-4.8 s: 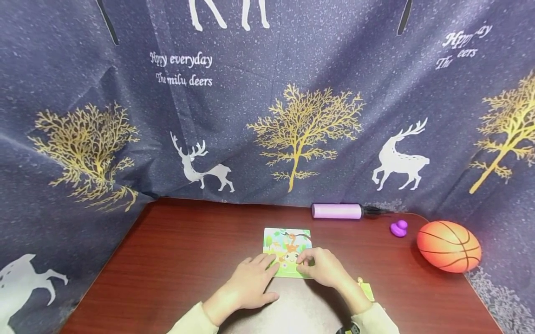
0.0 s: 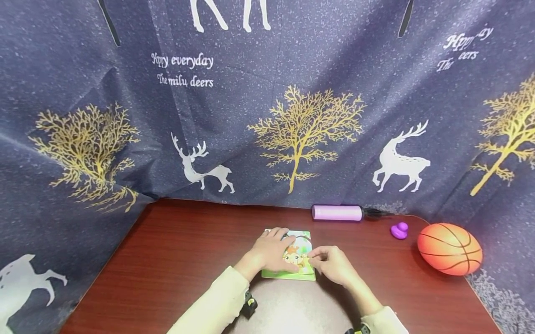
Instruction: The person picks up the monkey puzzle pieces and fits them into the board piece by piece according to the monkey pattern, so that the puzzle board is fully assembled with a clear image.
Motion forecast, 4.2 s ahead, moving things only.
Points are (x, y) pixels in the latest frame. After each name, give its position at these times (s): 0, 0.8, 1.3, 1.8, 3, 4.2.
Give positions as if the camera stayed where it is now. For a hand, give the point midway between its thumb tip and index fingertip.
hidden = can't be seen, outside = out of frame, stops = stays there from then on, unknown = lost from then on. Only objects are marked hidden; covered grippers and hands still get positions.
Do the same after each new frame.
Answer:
left hand: (296, 254) (297, 253) (297, 253) (298, 254) (297, 270) unknown

